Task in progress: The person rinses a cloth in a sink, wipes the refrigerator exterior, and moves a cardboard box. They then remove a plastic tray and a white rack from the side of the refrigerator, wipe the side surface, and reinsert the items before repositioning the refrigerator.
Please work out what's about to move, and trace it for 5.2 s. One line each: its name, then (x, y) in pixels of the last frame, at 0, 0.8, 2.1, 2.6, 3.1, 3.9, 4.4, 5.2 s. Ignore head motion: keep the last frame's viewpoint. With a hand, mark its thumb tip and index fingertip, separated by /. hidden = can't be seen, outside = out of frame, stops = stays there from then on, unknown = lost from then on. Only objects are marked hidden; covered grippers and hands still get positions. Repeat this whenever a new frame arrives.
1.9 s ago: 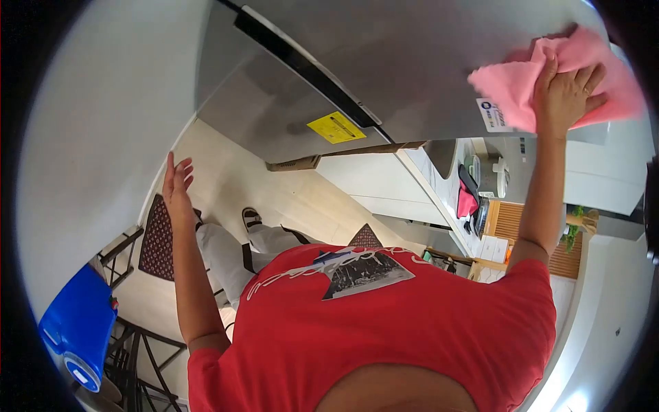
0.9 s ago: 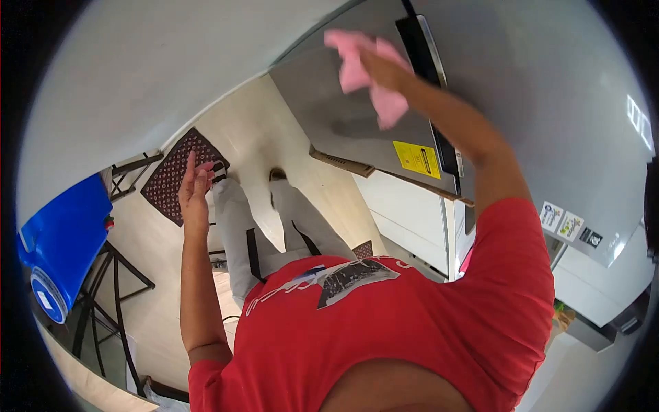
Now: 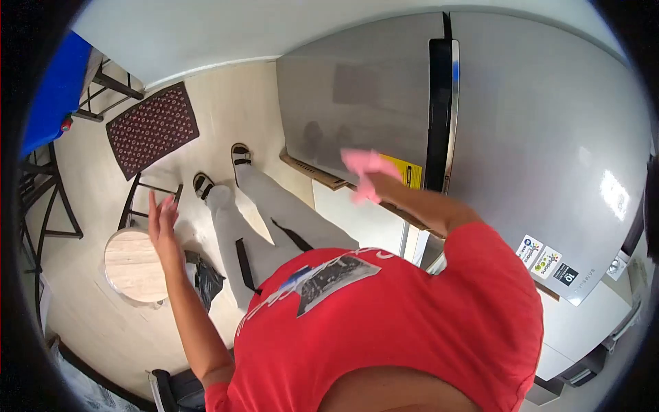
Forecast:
pink cloth: (368, 170) (341, 114) (296, 85) (291, 134) (283, 128) (302, 148) (436, 35) (428, 92)
steel refrigerator door with yellow label: (360, 103) (360, 103) (360, 103) (360, 103) (360, 103) (360, 103) (360, 103) (372, 116)
left hand: (164, 206)/(154, 191) (180, 241)/(171, 231) (285, 153)/(279, 139) (272, 149)/(266, 136) (258, 137)/(254, 123) (252, 160)/(247, 142) (243, 213)/(232, 178) (402, 117)/(402, 87)
right hand: (363, 167)/(362, 160) (341, 118)/(338, 114) (290, 81)/(290, 85) (286, 147)/(287, 141) (283, 133)/(283, 129) (295, 137)/(292, 137) (415, 49)/(435, 35) (427, 81)/(433, 78)

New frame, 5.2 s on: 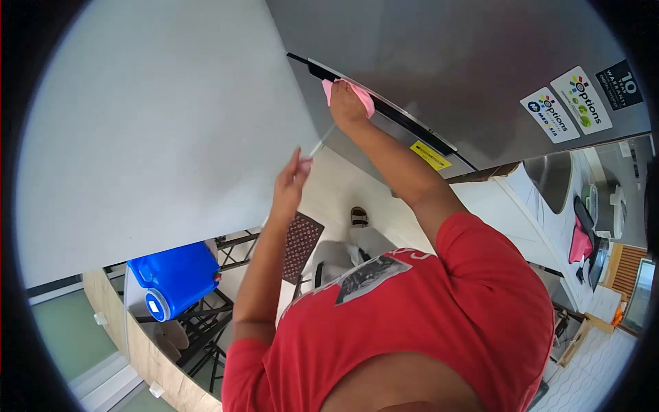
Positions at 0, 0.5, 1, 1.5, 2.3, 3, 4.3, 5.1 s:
pink cloth: (350, 96) (321, 177) (390, 214) (442, 176) (370, 210) (509, 201) (515, 152) (508, 136)
steel refrigerator door with yellow label: (360, 142) (358, 160) (369, 188) (362, 206) (380, 193) (381, 179) (454, 233) (454, 233)
gray plastic folding tray: hidden hidden hidden hidden hidden (545, 119) (556, 98) (537, 92)
left hand: (304, 169)/(297, 148) (263, 131)/(265, 118) (288, 224)/(285, 193) (291, 243)/(290, 212) (291, 239)/(290, 208) (272, 174)/(267, 149) (499, 209)/(523, 191) (424, 190)/(437, 165)
right hand: (337, 95)/(339, 86) (303, 187)/(296, 169) (391, 216)/(390, 206) (421, 173)/(444, 163) (353, 213)/(376, 200) (515, 170)/(530, 174) (516, 152)/(525, 142) (539, 103)/(537, 112)

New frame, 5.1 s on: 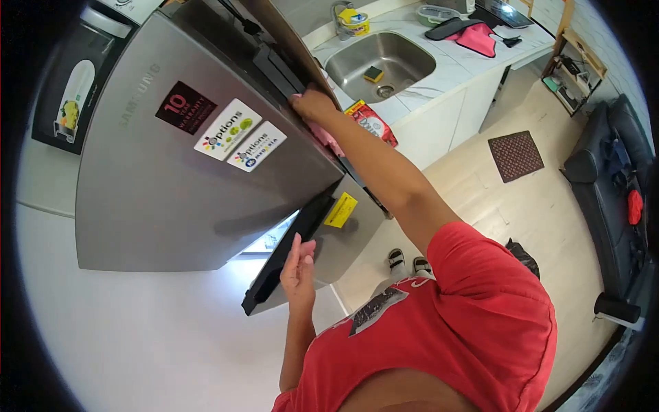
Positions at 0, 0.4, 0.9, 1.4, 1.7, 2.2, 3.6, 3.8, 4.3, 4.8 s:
pink cloth: (321, 134) (353, 175) (432, 227) (460, 241) (497, 259) (549, 286) (391, 193) (395, 198) (397, 187) (380, 192)
gray plastic folding tray: (290, 88) (306, 106) (343, 159) (383, 206) (410, 223) (516, 252) (346, 322) (348, 319) (346, 302) (352, 298)
large flattened cardboard box: (299, 57) (299, 57) (299, 57) (299, 57) (299, 57) (299, 57) (352, 143) (356, 147) (363, 143) (359, 150)
left hand: (308, 257)/(299, 237) (323, 230)/(308, 206) (324, 183)/(364, 137) (393, 208)/(447, 195) (435, 213)/(485, 204) (536, 269)/(580, 232) (327, 348)/(300, 326) (327, 345)/(301, 324) (324, 327)/(298, 304) (333, 324)/(307, 300)
right hand: (291, 98)/(306, 95) (343, 171)/(355, 147) (384, 234)/(394, 213) (422, 264)/(429, 247) (440, 273)/(443, 257) (559, 275)/(563, 257) (369, 171)/(375, 166) (371, 177)/(381, 178) (377, 167)/(388, 167) (374, 186)/(384, 178)

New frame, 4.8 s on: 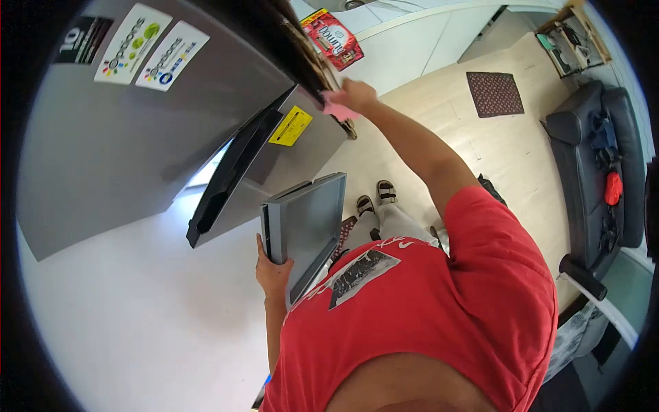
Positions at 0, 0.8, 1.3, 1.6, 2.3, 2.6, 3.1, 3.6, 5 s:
pink cloth: (340, 106) (431, 186) (413, 192) (420, 193) (337, 113) (353, 134) (388, 184) (409, 224) (579, 240)
gray plastic folding tray: (306, 229) (299, 248) (302, 256) (303, 254) (311, 242) (311, 253) (300, 249) (290, 244) (331, 250)
large flattened cardboard box: (314, 57) (307, 58) (307, 58) (307, 58) (291, 43) (288, 36) (347, 86) (407, 172) (564, 182)
left hand: (288, 259)/(257, 234) (298, 263)/(269, 248) (302, 277)/(277, 272) (301, 277)/(276, 273) (302, 278)/(269, 274) (306, 285)/(273, 282) (293, 275)/(263, 263) (285, 267)/(257, 253) (320, 263)/(286, 249)
right hand: (332, 99)/(345, 91) (414, 171)/(423, 176) (404, 181)/(413, 184) (407, 180)/(415, 187) (328, 101)/(329, 89) (349, 122)/(350, 114) (389, 174)/(383, 160) (410, 219)/(402, 202) (593, 214)/(595, 209)

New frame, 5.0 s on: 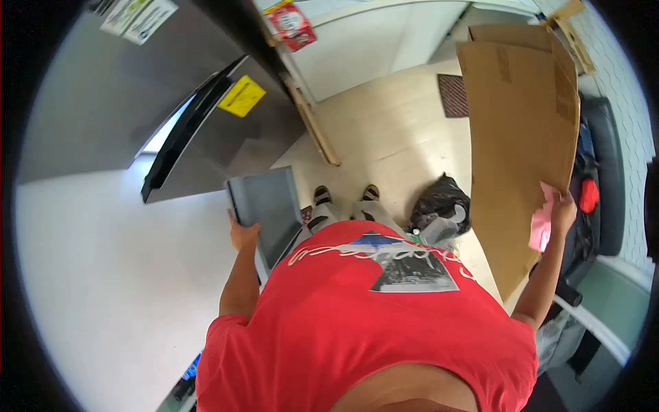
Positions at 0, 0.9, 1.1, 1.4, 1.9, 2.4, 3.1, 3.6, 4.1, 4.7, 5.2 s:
pink cloth: (542, 220) (550, 206) (439, 160) (330, 160) (362, 199) (342, 148) (320, 95) (320, 106) (370, 148) (329, 180) (333, 193)
gray plastic folding tray: (268, 216) (264, 219) (257, 213) (252, 205) (238, 203) (244, 187) (267, 156) (280, 135) (283, 142) (297, 138) (302, 136)
large flattened cardboard box: (515, 149) (483, 154) (394, 120) stops
small flattened carton with blue print: (311, 124) (311, 124) (311, 124) (311, 124) (325, 138) (446, 214) (421, 131) stops
thin white plastic board: hidden hidden hidden hidden hidden (289, 75) (290, 72) (296, 82) (313, 106) (304, 133) (317, 107)
left hand: (255, 228)/(225, 210) (252, 241)/(220, 227) (249, 235)/(219, 221) (240, 230)/(215, 215) (226, 222)/(205, 204) (233, 199)/(214, 179) (257, 176)/(244, 156) (272, 161)/(260, 141) (281, 156)/(268, 138) (303, 142)/(284, 127) (323, 144)/(303, 126)
right hand: (556, 190)/(560, 186) (550, 174)/(554, 177) (427, 136)/(437, 148) (308, 134)/(328, 132) (345, 171)/(349, 172) (476, 201)/(485, 203) (301, 97)/(306, 93) (316, 110)/(316, 109) (356, 157)/(354, 150) (309, 189)/(312, 183) (319, 208)/(321, 201)

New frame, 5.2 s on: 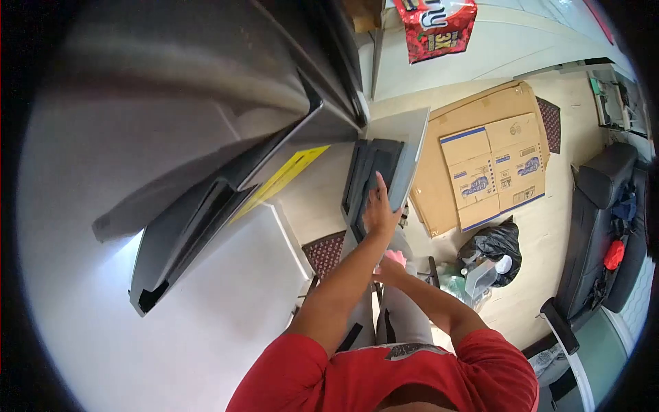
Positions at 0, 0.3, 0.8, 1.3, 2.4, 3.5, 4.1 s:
pink cloth: (394, 260) (401, 253) (411, 121) (388, 128) (418, 186) (497, 180) (443, 214)
gray plastic folding tray: (369, 191) (365, 196) (329, 206) (317, 208) (389, 195) (384, 194) (336, 203)
thin white plastic board: (404, 154) (398, 144) (352, 181) (342, 185) (412, 185) (422, 208) (381, 179)
white slotted plastic rack: (355, 98) (355, 98) (355, 98) (363, 104) (407, 182) (481, 177) (473, 139)
left hand: (400, 211)/(373, 176) (382, 235)/(366, 200) (318, 253)/(295, 223) (312, 252)/(287, 224) (389, 237)/(358, 197) (368, 238)/(352, 188) (304, 244)/(302, 203)
right hand: (375, 280)/(376, 265) (366, 275)/(367, 259) (396, 114)/(402, 118) (372, 130)/(377, 125) (408, 159)/(419, 160) (533, 159)/(521, 160) (457, 201)/(452, 203)

